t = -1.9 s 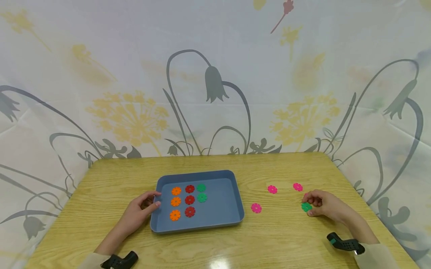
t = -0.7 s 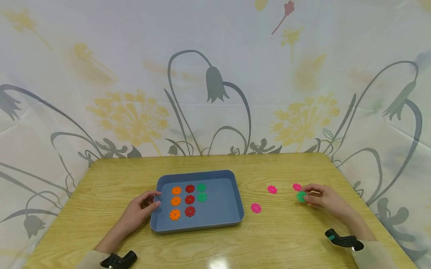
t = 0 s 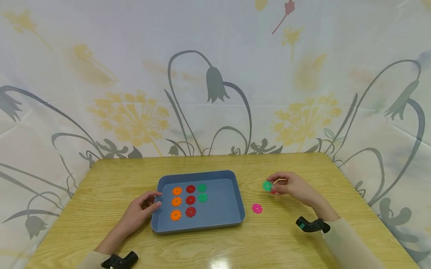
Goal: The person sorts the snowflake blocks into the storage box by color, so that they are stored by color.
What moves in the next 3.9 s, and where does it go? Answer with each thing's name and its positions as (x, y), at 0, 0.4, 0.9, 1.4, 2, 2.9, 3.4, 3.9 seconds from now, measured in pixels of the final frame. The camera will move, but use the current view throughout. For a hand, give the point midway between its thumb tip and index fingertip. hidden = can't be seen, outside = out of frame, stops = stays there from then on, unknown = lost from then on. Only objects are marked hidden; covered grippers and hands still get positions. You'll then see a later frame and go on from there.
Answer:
green snowflake block: (267, 186) (245, 180) (221, 183) (204, 187) (202, 195) (205, 206) (205, 208) (204, 211)
right hand: (270, 183) (248, 178) (224, 180) (209, 184) (207, 191) (208, 200) (208, 201) (206, 197)

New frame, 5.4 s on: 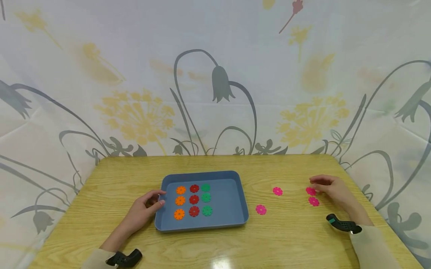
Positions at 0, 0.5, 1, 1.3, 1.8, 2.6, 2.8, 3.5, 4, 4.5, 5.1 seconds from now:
pink snowflake block: (311, 191) (310, 191) (311, 190) (312, 190) (314, 189) (312, 185) (307, 183) (271, 176) (245, 173) (225, 174) (216, 178)
right hand: (311, 182) (313, 187) (312, 188) (312, 188) (313, 188) (313, 181) (308, 178) (274, 173) (248, 171) (228, 171) (219, 175)

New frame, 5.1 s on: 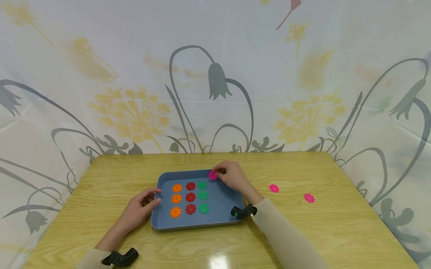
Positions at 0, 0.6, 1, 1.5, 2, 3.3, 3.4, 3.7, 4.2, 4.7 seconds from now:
right hand: (216, 173) (215, 176) (215, 179) (214, 178) (226, 172) (274, 181) (275, 182) (273, 184) stops

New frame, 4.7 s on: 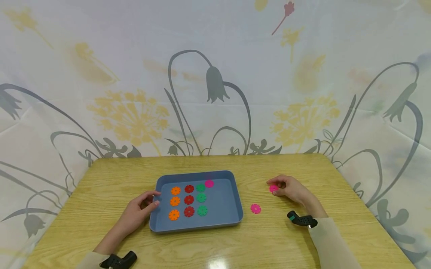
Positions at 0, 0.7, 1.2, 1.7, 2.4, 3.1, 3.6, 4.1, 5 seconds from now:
pink snowflake block: (273, 188) (276, 186) (275, 184) (269, 177) (241, 170) (210, 178) (209, 183) (210, 188) (210, 191)
right hand: (271, 187) (272, 186) (274, 180) (271, 175) (244, 169) (214, 175) (212, 180) (212, 184) (211, 187)

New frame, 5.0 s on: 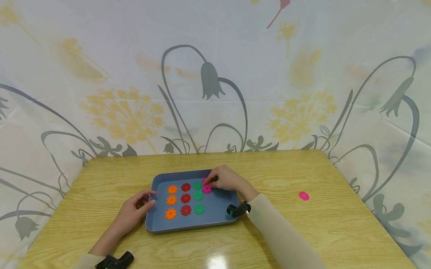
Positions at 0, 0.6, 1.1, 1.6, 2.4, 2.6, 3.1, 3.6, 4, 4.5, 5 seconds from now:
pink snowflake block: (253, 206) (253, 206) (253, 206) (253, 206) (253, 206) (253, 206) (252, 205) (253, 202) (255, 198) (255, 190) (239, 180)
right hand: (208, 185) (208, 185) (209, 179) (237, 174) (255, 201) (253, 204) (253, 205) (254, 200) (256, 196) (256, 186) (240, 177)

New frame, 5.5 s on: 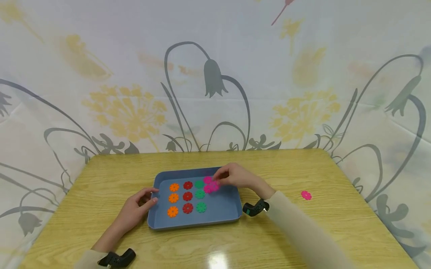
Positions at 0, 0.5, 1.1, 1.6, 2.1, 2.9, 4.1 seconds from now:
pink snowflake block: (214, 185) (208, 192) (210, 197) stops
right hand: (217, 182) (211, 187) (212, 192) (211, 187) (235, 173) (306, 189) (307, 193)

